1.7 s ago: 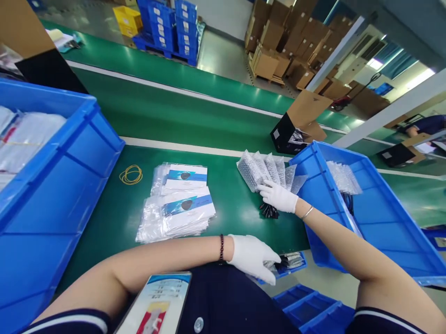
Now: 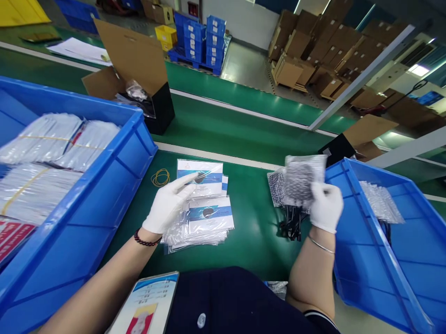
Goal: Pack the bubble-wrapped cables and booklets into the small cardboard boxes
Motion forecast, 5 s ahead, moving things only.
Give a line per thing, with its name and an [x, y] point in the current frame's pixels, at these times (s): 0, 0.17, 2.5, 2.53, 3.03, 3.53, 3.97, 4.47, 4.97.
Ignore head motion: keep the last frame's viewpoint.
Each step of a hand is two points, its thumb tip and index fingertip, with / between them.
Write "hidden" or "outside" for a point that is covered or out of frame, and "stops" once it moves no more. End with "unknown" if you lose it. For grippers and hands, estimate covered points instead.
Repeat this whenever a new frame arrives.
bagged blue and white booklet: [200, 176] [222, 183] [208, 101] [207, 105] [220, 103] [236, 100] stops
bubble-wrapped cable: [304, 179] hidden [310, 158] [311, 160] [216, 104] [224, 127] [233, 125] [249, 129] [263, 137]
small black cardboard box: [143, 100] [143, 100] [143, 100] [143, 100] [219, 115] [230, 118] [242, 122] [253, 127] [267, 135]
left hand: [198, 184]/[199, 174] [219, 182]/[223, 181] [207, 101]/[201, 100] [207, 101]/[201, 100] [205, 146]/[208, 138] [216, 153]/[218, 146] [234, 147]/[237, 134] [238, 144]/[244, 134] [192, 164]/[196, 157]

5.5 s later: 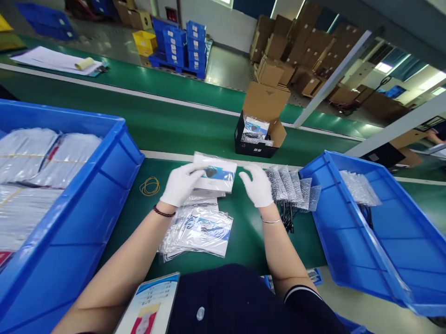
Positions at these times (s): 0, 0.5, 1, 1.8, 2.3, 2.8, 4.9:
bagged blue and white booklet: [214, 173] [214, 179] [227, 205] [222, 187] [218, 172] [211, 176] [175, 167]
bubble-wrapped cable: [277, 183] [259, 184] [220, 173] [217, 166] [201, 200] [220, 182] [246, 171]
left hand: [202, 172]/[208, 169] [214, 177]/[212, 169] [222, 176]/[227, 176] unknown
right hand: [246, 174]/[245, 171] [266, 182]/[270, 187] [231, 190]/[233, 179] [247, 171]/[239, 169] [240, 168]/[233, 165] [219, 190]/[222, 174] [236, 180]/[238, 180]

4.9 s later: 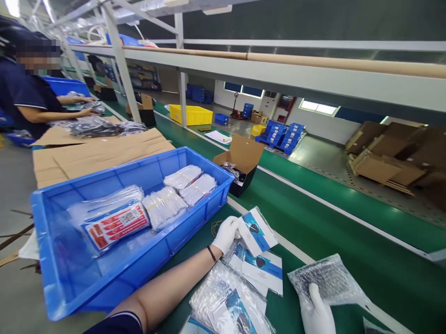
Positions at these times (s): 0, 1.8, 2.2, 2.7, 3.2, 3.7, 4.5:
bagged blue and white booklet: [256, 231] [270, 183] [270, 183] [270, 183] hidden hidden hidden
bagged blue and white booklet: [263, 266] [263, 266] [263, 266] [263, 266] [263, 266] [272, 263] [282, 271]
bubble-wrapped cable: [326, 282] [256, 194] [266, 200] [274, 201] [290, 209] [445, 300] [445, 300]
bubble-wrapped cable: outside outside outside outside outside outside [349, 318]
small black cardboard box: [236, 173] [262, 192] [270, 199] [279, 206] [293, 212] [417, 286] [417, 286]
left hand: [243, 220]/[241, 223] [250, 209]/[253, 204] [255, 204]/[263, 198] [264, 214]/[269, 211] [272, 220]/[283, 213] [256, 247]/[262, 241] [287, 277]/[288, 271]
right hand: [304, 283]/[304, 283] [264, 206]/[264, 195] [270, 209]/[271, 204] [281, 216]/[282, 215] [296, 221]/[304, 216] [280, 268]/[281, 266] [359, 326]/outside

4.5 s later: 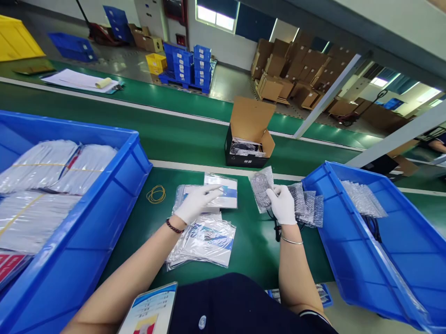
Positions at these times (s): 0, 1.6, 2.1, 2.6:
bagged blue and white booklet: [221, 191] [226, 189] [220, 175] [207, 180]
bubble-wrapped cable: [263, 188] [209, 165] [212, 209] [233, 177]
left hand: [224, 192]/[225, 188] [220, 177]/[229, 178] [219, 186]/[219, 184] [213, 183]/[214, 176]
right hand: [267, 188]/[273, 193] [271, 174]/[246, 172] [244, 181]/[239, 175] [228, 194]/[229, 178]

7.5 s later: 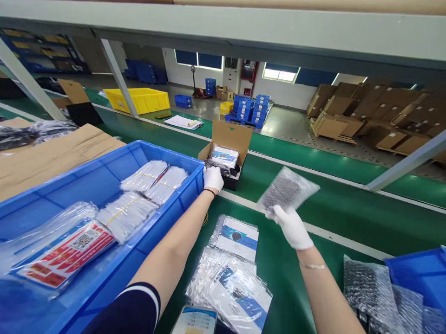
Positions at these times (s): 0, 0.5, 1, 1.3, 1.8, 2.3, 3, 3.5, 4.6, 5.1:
bagged blue and white booklet: [238, 238] [238, 238] [238, 238] [238, 238] [237, 236] [266, 235] [277, 256] [266, 254] [272, 222] hidden
bubble-wrapped cable: [287, 193] [228, 173] [237, 177] [244, 176] [262, 181] stops
bubble-wrapped cable: [367, 289] [367, 289] [367, 289] [367, 289] [367, 289] [367, 289] [300, 241] [275, 219] [246, 200] [243, 255]
small black cardboard box: [224, 165] [234, 170] [242, 175] [249, 177] [265, 180] stops
right hand: [273, 203]/[269, 199] [238, 177]/[236, 168] [243, 187]/[244, 180] [250, 186]/[250, 178] [241, 245]/[255, 219] [299, 239]/[296, 240] [307, 248]/[317, 229] [277, 235]/[285, 242] [320, 230]/[291, 224] [280, 245]/[282, 221]

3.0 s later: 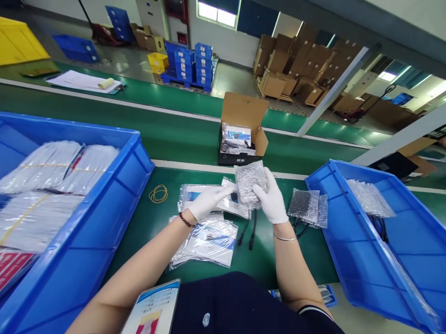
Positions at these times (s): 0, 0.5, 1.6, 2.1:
bagged blue and white booklet: [233, 199] [225, 201] [225, 174] hidden
bubble-wrapped cable: [250, 183] [228, 171] [196, 162] [202, 207]
left hand: [233, 188]/[235, 192] [228, 182]/[224, 187] [213, 174]/[219, 173] unknown
right hand: [256, 186]/[262, 171] [232, 184]/[239, 188] [262, 169]/[241, 171] [231, 188]/[233, 170]

